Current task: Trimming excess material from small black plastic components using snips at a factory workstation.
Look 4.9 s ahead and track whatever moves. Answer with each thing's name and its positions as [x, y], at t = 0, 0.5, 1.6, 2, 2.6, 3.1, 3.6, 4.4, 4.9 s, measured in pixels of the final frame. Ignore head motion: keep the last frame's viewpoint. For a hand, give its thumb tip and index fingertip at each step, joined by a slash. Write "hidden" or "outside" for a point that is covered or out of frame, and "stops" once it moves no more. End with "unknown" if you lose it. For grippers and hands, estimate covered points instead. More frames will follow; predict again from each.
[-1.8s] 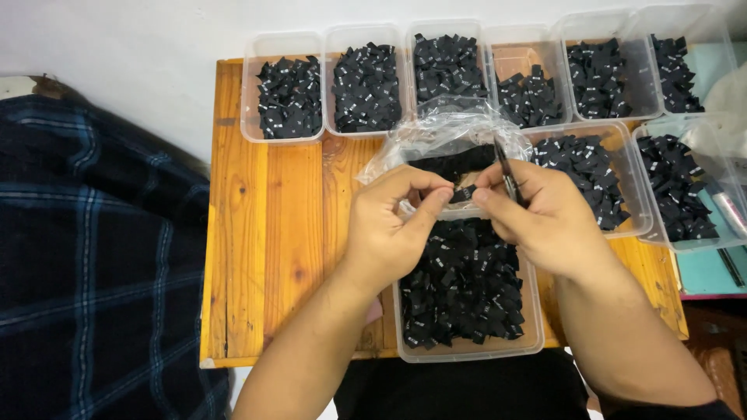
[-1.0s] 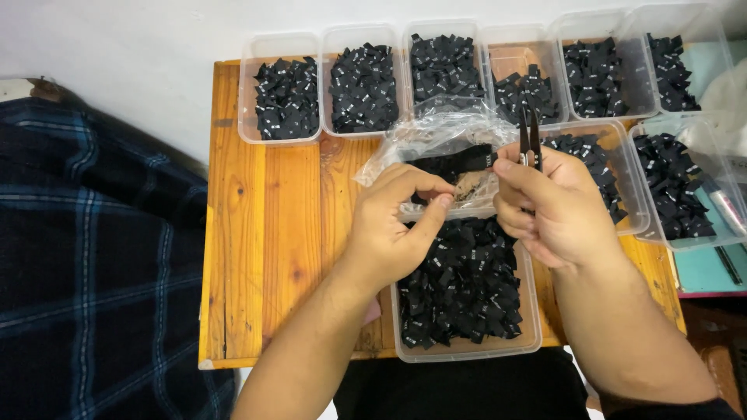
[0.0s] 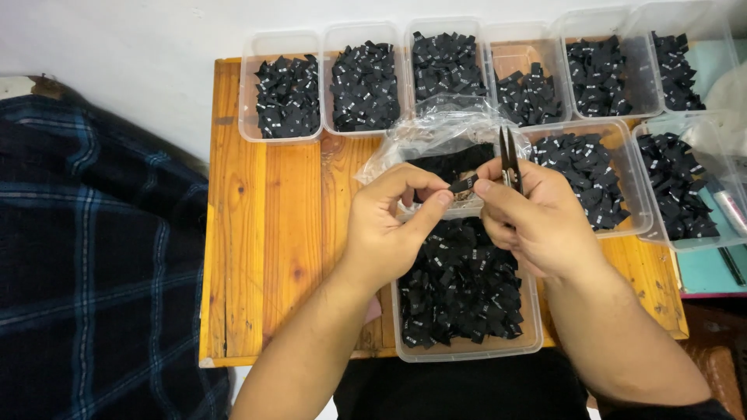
black thread snips: [511, 171] [514, 199] [492, 210] [492, 212] [495, 209] [489, 216] stops
small black label: [462, 184] [463, 207] [450, 200] [450, 202] [450, 202] [452, 205] [456, 208] stops
left hand: [449, 191]/[447, 188] [462, 206]/[461, 203] [440, 198]/[450, 183] [440, 195]/[450, 182] [440, 195]/[449, 183] [444, 197]/[451, 185] [450, 202]/[460, 189] [446, 204]/[455, 206] [446, 205]/[455, 207]
right hand: [479, 186]/[473, 186] [474, 208]/[473, 205] [476, 219]/[471, 198] [476, 220]/[468, 201] [475, 219]/[474, 198] [468, 228]/[468, 203] [465, 229]/[467, 204] [459, 232]/[461, 209] [460, 227]/[459, 210]

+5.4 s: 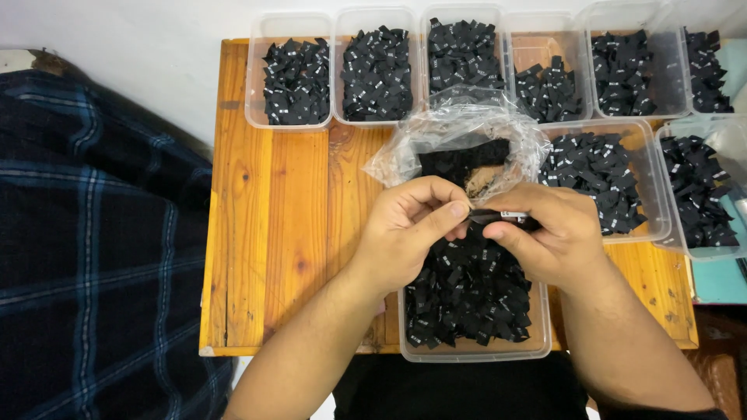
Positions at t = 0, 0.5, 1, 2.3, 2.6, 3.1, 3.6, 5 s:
black thread snips: [507, 217] [518, 210] [511, 211] [505, 203] [502, 201] [497, 197] [502, 196] [589, 119]
small black label: [473, 212] [469, 203] [471, 207] [470, 194] [467, 190] [458, 184] [458, 183] [524, 129]
left hand: [465, 204]/[471, 207] [462, 202]/[465, 193] [464, 202]/[468, 195] [458, 195]/[463, 188] [457, 190]/[461, 183] [449, 183]/[454, 181] [448, 182]/[454, 181] [418, 171]/[426, 164]
right hand: [481, 223]/[484, 209] [494, 210]/[495, 200] [488, 212]/[489, 202] [480, 199]/[485, 193] [479, 195]/[478, 190] [470, 184]/[467, 183] [472, 180]/[469, 181] [544, 122]/[543, 138]

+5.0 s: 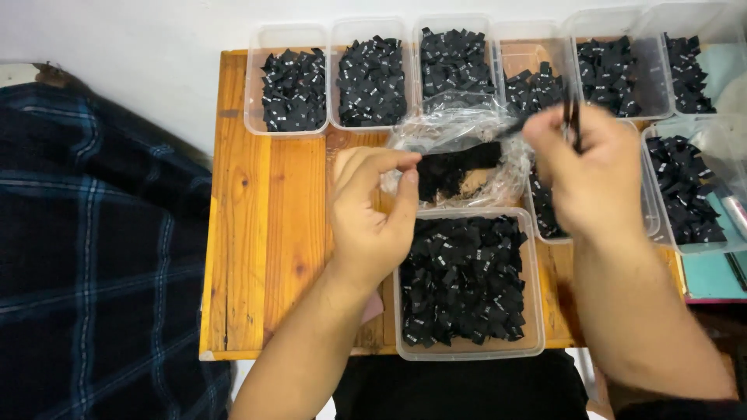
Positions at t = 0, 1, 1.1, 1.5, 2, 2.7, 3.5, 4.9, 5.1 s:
black thread snips: [572, 119] [497, 227] [486, 241] [450, 274] [451, 262] [499, 183] [507, 190] [471, 206] [477, 209]
small black label: hidden hidden hidden hidden hidden [451, 190] [453, 192] [422, 189] [430, 190]
left hand: [409, 169]/[417, 163] [402, 179]/[420, 164] [401, 180]/[421, 168] [402, 181]/[422, 167] [402, 182]/[422, 171] [450, 205]/[444, 182] [452, 197]/[453, 182] [423, 192]/[433, 194] [429, 194]/[437, 194]
right hand: [529, 122]/[529, 137] [475, 238]/[465, 224] [470, 253]/[459, 237] [431, 285]/[415, 259] [440, 275]/[431, 267] [462, 185]/[463, 193] [463, 197]/[464, 194] [463, 214]/[454, 176] [457, 220]/[456, 186]

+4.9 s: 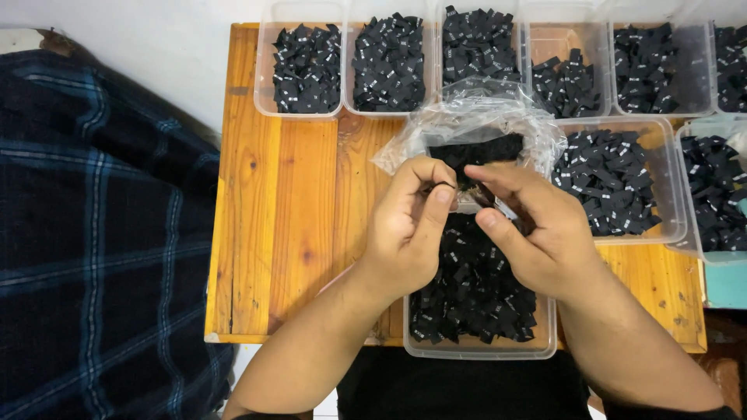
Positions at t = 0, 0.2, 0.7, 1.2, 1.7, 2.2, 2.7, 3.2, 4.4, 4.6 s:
black thread snips: [491, 204] [497, 207] [508, 208] [502, 208] [499, 210] [501, 209] [502, 210] stops
small black label: [442, 186] [451, 187] [461, 192] [455, 192] [457, 197] [459, 195] [462, 194] [462, 193] [471, 197] [471, 197]
left hand: [444, 189]/[453, 192] [450, 191]/[458, 192] [461, 198]/[461, 186] [455, 193]/[461, 185] [456, 194]/[459, 192] [456, 196]/[460, 193] [458, 195]/[459, 191] [457, 194]/[460, 190] [463, 191]/[475, 192] [465, 193]/[475, 193]
right hand: [483, 213]/[475, 171] [476, 218]/[477, 182] [487, 221]/[495, 187] [482, 207]/[485, 192] [470, 208]/[478, 193] [471, 209]/[479, 194] [470, 208]/[479, 194] [472, 207]/[480, 194] stops

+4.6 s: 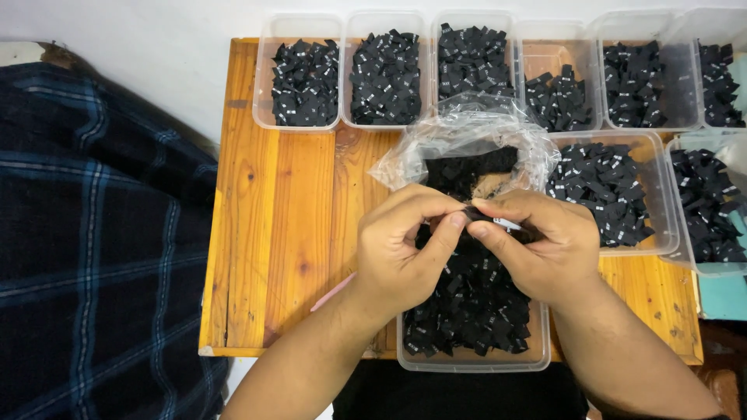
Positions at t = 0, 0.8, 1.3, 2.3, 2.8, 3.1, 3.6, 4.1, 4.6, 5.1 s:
black thread snips: [502, 222] [494, 210] [484, 205] [492, 220] [482, 194] [497, 200] [524, 211] [503, 225] [520, 212] [526, 209]
small black label: [467, 211] [463, 200] [446, 194] [455, 201] [459, 200] [455, 195] [464, 212] [462, 209] [468, 212] [468, 207]
left hand: [461, 207]/[471, 208] [458, 201]/[466, 204] [441, 194]/[451, 193] [446, 201]/[455, 202] [452, 202]/[457, 196] [454, 204]/[457, 177] [464, 217]/[461, 168] [462, 213]/[454, 162] [464, 215]/[450, 158] [471, 217]/[471, 192]
right hand: [475, 219]/[481, 208] [475, 202]/[473, 189] [472, 210]/[476, 188] [467, 215]/[469, 198] [483, 200]/[481, 180] [486, 198]/[482, 174] [481, 210]/[477, 200] [468, 229]/[464, 222] [478, 219]/[474, 208] [477, 206]/[480, 198]

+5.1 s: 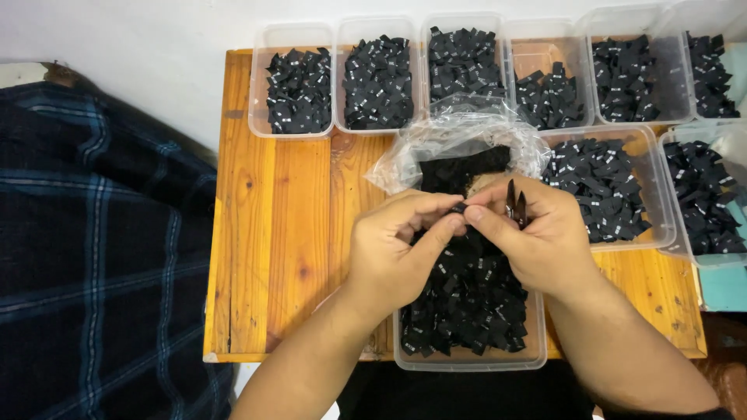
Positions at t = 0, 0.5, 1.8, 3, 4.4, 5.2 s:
black thread snips: [516, 208] [486, 206] [485, 226] [484, 225] [494, 184] [499, 208]
small black label: [459, 208] [447, 198] [455, 211] [452, 212] [447, 197] [463, 210]
left hand: [461, 218]/[460, 194] [443, 207]/[445, 190] [448, 213]/[454, 208] [445, 212]/[450, 212] [439, 204]/[448, 186] [463, 222]/[452, 192]
right hand: [468, 207]/[470, 199] [496, 209]/[470, 190] [466, 223]/[468, 207] [461, 220]/[465, 206] [496, 190]/[490, 170] [474, 213]/[476, 209]

